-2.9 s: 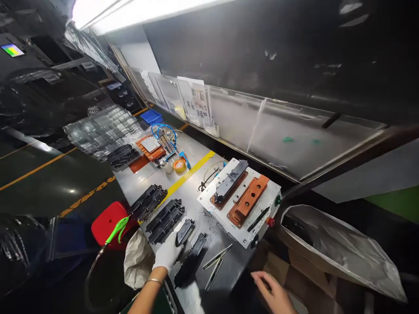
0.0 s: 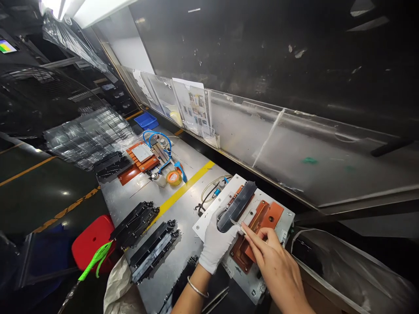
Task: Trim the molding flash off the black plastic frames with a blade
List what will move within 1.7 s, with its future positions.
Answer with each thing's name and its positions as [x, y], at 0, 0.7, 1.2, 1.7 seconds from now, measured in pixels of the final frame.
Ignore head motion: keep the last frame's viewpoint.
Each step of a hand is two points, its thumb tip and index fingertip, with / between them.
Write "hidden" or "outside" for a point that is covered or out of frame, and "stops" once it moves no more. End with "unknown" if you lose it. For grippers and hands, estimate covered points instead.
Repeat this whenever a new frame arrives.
black plastic frame: [237, 206] [238, 205] [242, 197] hidden
slim metal utility knife: [241, 229] [242, 222] [259, 211] [257, 207]
left hand: [237, 225]/[226, 207] [238, 222]/[226, 208] [244, 210]/[236, 192] unknown
right hand: [251, 240]/[243, 224] [251, 235]/[244, 218] [268, 221]/[261, 208] [264, 215]/[256, 203]

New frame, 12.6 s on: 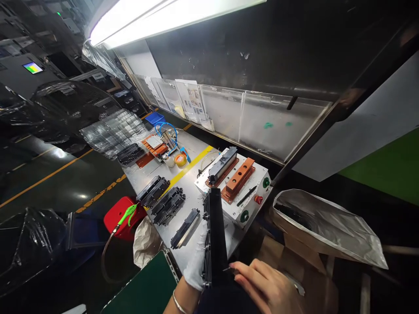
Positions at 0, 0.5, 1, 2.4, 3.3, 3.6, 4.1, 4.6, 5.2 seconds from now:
black plastic frame: [215, 237] hidden hidden [239, 259] [236, 259] [234, 257] [220, 246] [209, 248] [209, 248]
slim metal utility knife: [234, 270] [250, 258] [263, 247] [260, 249] [264, 269] [267, 270] [254, 256] [254, 290] [260, 255]

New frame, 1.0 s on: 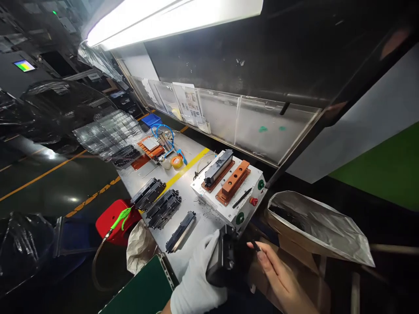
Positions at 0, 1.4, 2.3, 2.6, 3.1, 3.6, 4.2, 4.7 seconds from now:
black plastic frame: hidden [234, 261] [231, 262] [230, 260] [215, 249] [204, 251] stops
slim metal utility knife: [258, 249] [255, 251] [258, 271] [262, 271] [249, 258] [249, 293] [255, 257] [255, 258]
right hand: [257, 255]/[247, 245] [262, 249]/[254, 254] [256, 275]/[255, 290] [257, 280]/[254, 282] [253, 262]/[245, 273] [238, 262]/[232, 278] [253, 260]/[244, 244] [254, 262]/[245, 248]

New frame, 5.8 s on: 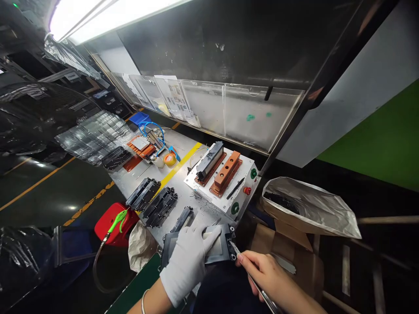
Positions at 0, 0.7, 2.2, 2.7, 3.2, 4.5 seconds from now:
black plastic frame: [203, 245] [203, 245] [212, 238] [216, 241] [215, 243] [208, 245]
slim metal utility knife: [253, 279] [253, 280] [255, 258] [258, 264] [257, 260] [241, 255]
left hand: [212, 255]/[220, 227] [211, 254]/[220, 226] [217, 250]/[230, 261] [217, 253]/[231, 267] [214, 248]/[226, 260] [215, 242]/[220, 238]
right hand: [237, 252]/[237, 269] [236, 251]/[236, 267] [237, 271]/[245, 265] [235, 277]/[253, 275] [245, 260]/[252, 273] [241, 254]/[243, 266]

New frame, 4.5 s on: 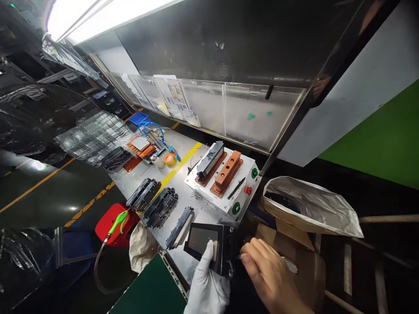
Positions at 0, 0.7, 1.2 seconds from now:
left hand: [217, 243]/[222, 240] [213, 241]/[220, 233] [214, 242]/[216, 232]
right hand: [243, 256]/[245, 267] [233, 275]/[239, 267] [233, 262]/[243, 266]

